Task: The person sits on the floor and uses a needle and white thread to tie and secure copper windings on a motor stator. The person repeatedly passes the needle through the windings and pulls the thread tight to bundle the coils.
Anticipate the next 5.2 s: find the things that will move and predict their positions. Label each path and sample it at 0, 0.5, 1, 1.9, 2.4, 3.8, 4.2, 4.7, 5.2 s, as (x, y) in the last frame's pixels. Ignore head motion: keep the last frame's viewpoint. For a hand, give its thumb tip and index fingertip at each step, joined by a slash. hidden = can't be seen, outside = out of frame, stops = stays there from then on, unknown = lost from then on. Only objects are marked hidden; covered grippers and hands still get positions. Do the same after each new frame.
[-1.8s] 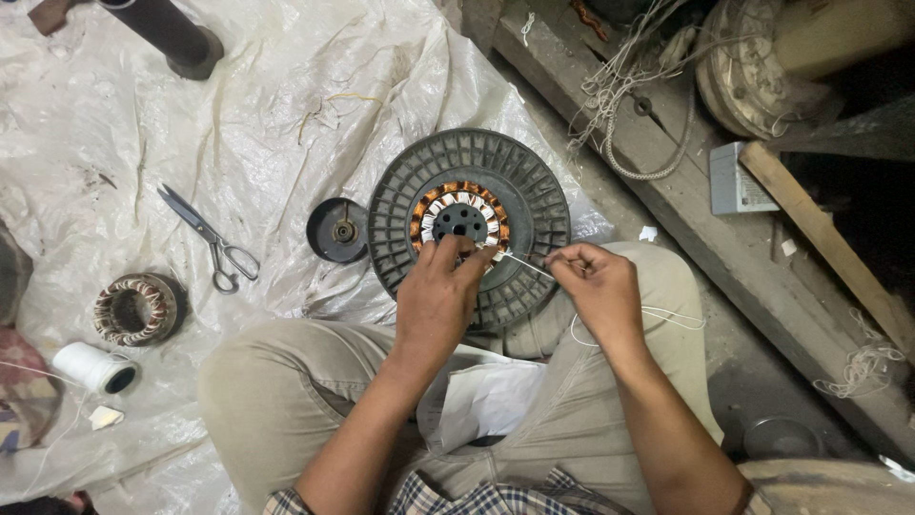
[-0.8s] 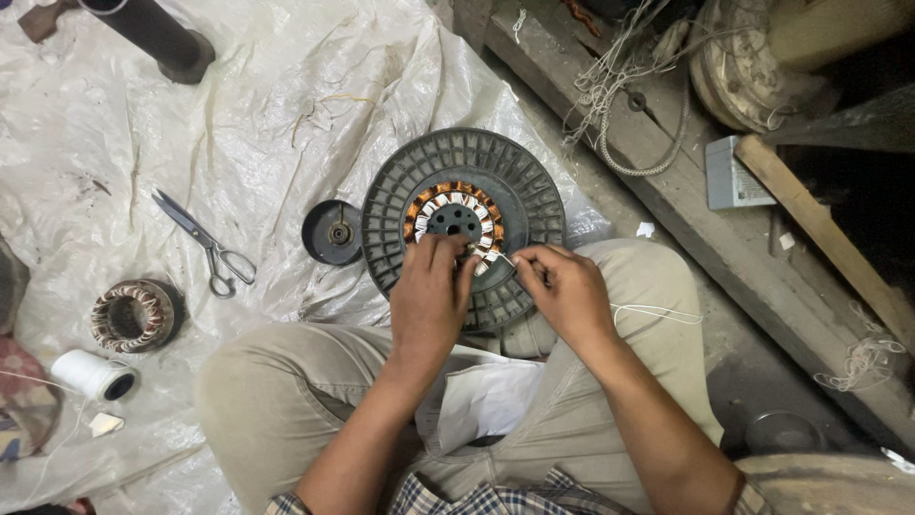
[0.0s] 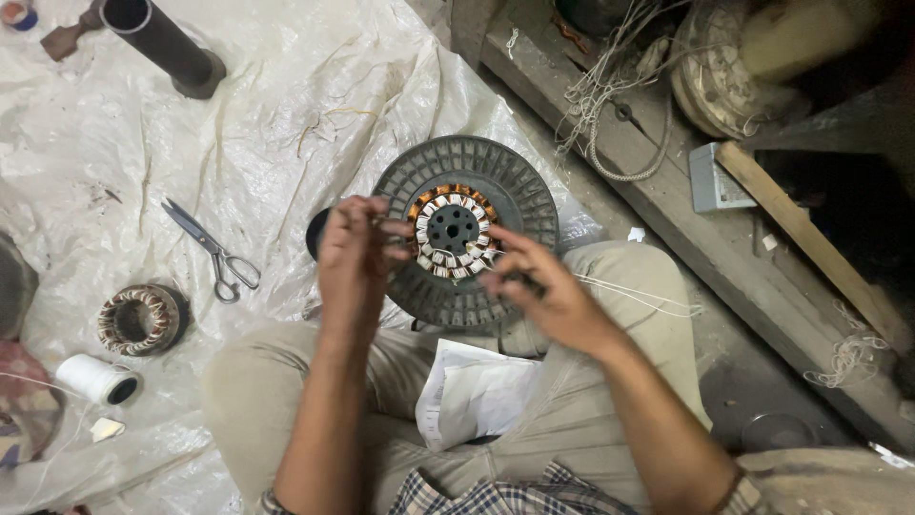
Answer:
white thread with needle: (572, 278) (588, 297) (584, 299) (518, 260) (518, 264) (506, 260) stops
left hand: (353, 210)/(370, 208) (258, 210)/(264, 209) (401, 227)/(401, 226) (483, 266)/(486, 243) (483, 269)/(491, 250) (476, 256)/(473, 249) (475, 253)/(469, 246) (472, 260)/(473, 249) (475, 254)/(463, 247)
right hand: (502, 285)/(494, 231) (826, 367)/(808, 351) (723, 300)/(744, 282) (542, 252)/(541, 244) (538, 256)/(535, 250) (511, 260)/(510, 260) (513, 260)/(512, 256) (514, 265)/(509, 268) (511, 258)/(517, 234)

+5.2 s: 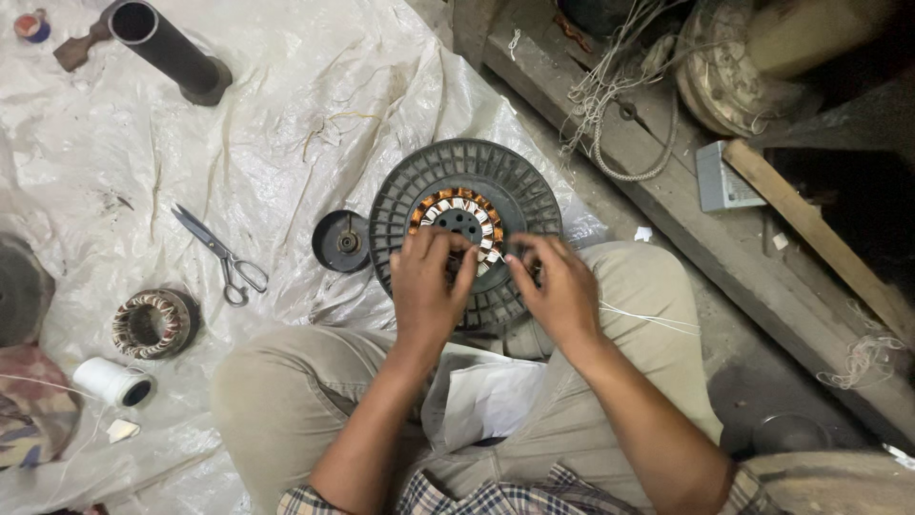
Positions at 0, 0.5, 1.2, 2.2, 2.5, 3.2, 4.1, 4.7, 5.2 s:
white thread with needle: (506, 260) (535, 274) (587, 276) (509, 257) (516, 262) (516, 262) (524, 271) (519, 265) (512, 261)
left hand: (476, 254)/(465, 247) (308, 221)/(319, 223) (366, 216)/(366, 216) (478, 255)/(473, 252) (482, 262)/(478, 252) (487, 267)/(483, 252) (481, 263)/(473, 251) stops
right hand: (513, 257)/(519, 234) (646, 279)/(606, 240) (713, 308)/(708, 301) (521, 265)/(519, 251) (536, 260)/(539, 248) (537, 260)/(539, 250) (528, 261)/(520, 252) stops

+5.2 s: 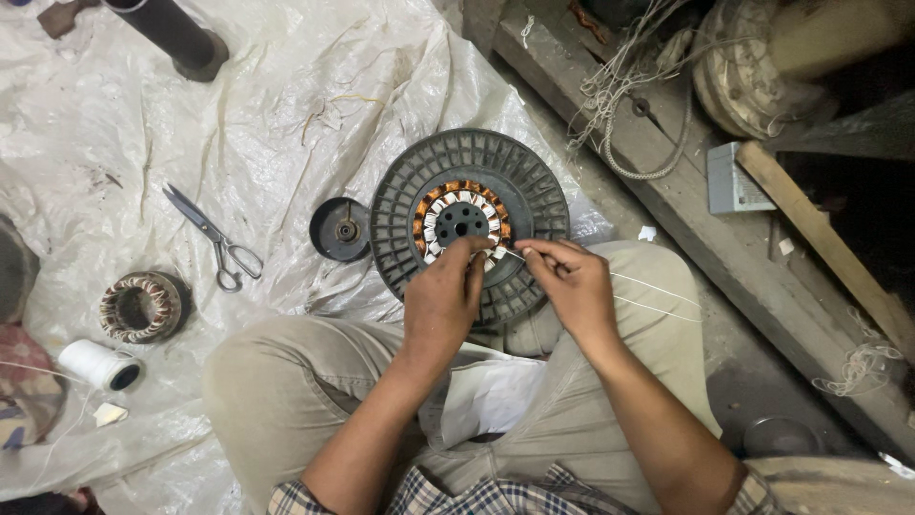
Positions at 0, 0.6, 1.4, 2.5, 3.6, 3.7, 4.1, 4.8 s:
white thread with needle: (518, 256) (519, 255) (517, 257) (511, 254) (515, 248) (516, 248) (520, 247) (565, 246)
left hand: (483, 257)/(485, 244) (485, 256)/(483, 243) (485, 258)/(483, 245) (487, 251)/(478, 243) (472, 237)/(462, 231) (452, 229)/(448, 225) (345, 199)/(332, 206) (191, 216)/(189, 227)
right hand: (526, 257)/(520, 242) (538, 259)/(535, 239) (528, 259)/(523, 241) (516, 251)/(535, 255) (518, 254)/(522, 243) (518, 251)/(523, 240) (527, 250)/(531, 239) (805, 273)/(782, 266)

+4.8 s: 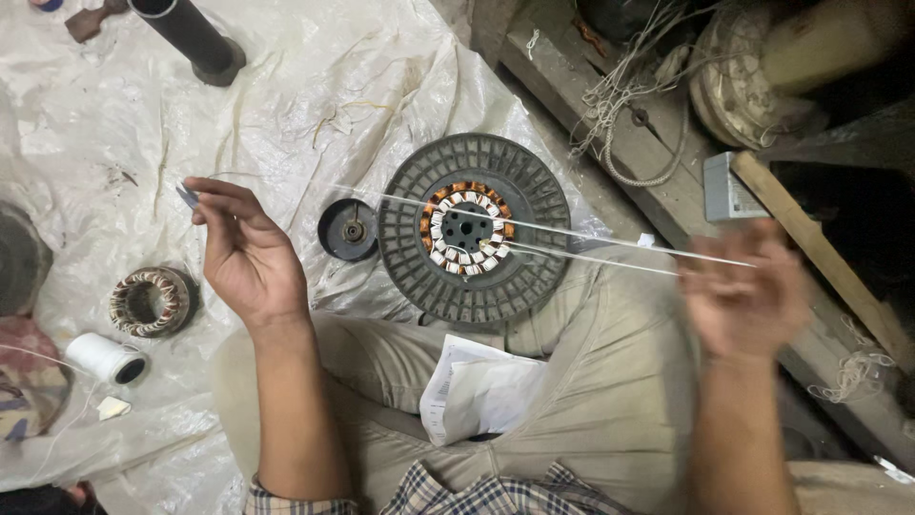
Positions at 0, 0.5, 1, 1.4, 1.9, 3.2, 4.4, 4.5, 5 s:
white thread with needle: (550, 236) (578, 275) (525, 261) (513, 262) stops
left hand: (200, 206)/(197, 217) (296, 204)/(288, 203) (342, 215)/(347, 203) (348, 214)/(352, 204) (349, 216)/(353, 207) (346, 215)/(351, 205) (353, 225)/(365, 215) (352, 224)/(364, 213) (411, 227)/(417, 220)
right hand: (778, 262)/(757, 256) (721, 303)/(718, 293) (537, 255)/(538, 240) (509, 253)/(516, 246) (499, 252)/(510, 245) (505, 252)/(504, 241) (513, 262)/(514, 253) (512, 263)/(515, 257) (508, 265)/(513, 260)

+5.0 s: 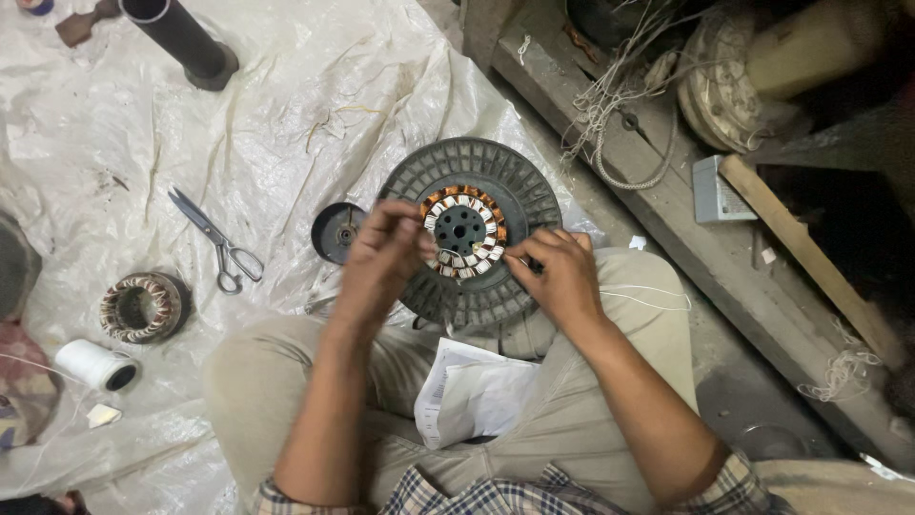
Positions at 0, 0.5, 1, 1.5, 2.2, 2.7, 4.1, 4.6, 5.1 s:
left hand: (413, 223)/(419, 216) (501, 259)/(501, 242) (501, 257)/(494, 233) (492, 250)/(483, 230) (494, 253)/(483, 232) (507, 264)/(488, 224) (487, 252)/(479, 249) (495, 259)/(489, 237) (489, 255)/(475, 227)
right hand: (509, 262)/(514, 257) (513, 265)/(517, 257) (501, 282)/(513, 253) (527, 250)/(528, 239) (536, 246)/(542, 239) (518, 258)/(516, 246) (515, 266)/(515, 264) (535, 243)/(542, 237) (527, 247)/(529, 238)

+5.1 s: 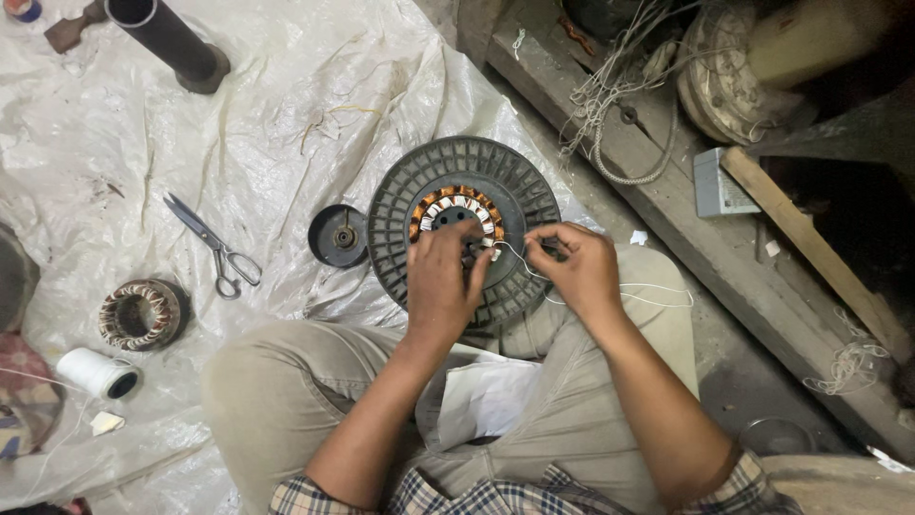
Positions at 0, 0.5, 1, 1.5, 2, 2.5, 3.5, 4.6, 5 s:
white thread with needle: (516, 253) (513, 250) (522, 263) (575, 257) (580, 250) (554, 273) (527, 256) (514, 257) (511, 254)
left hand: (490, 255)/(475, 227) (485, 252)/(475, 228) (456, 236)/(454, 229) (198, 241)/(193, 248) (305, 214)/(282, 209) (465, 266)/(446, 248) (490, 280)/(491, 261) (488, 266)/(486, 246) (488, 266)/(486, 244)
right hand: (528, 245)/(530, 236) (516, 247)/(515, 235) (502, 254)/(509, 203) (844, 252)/(824, 242) (723, 248)/(722, 238) (488, 316)/(503, 266) (545, 253)/(547, 243) (528, 253)/(518, 254) (525, 250)/(517, 253)

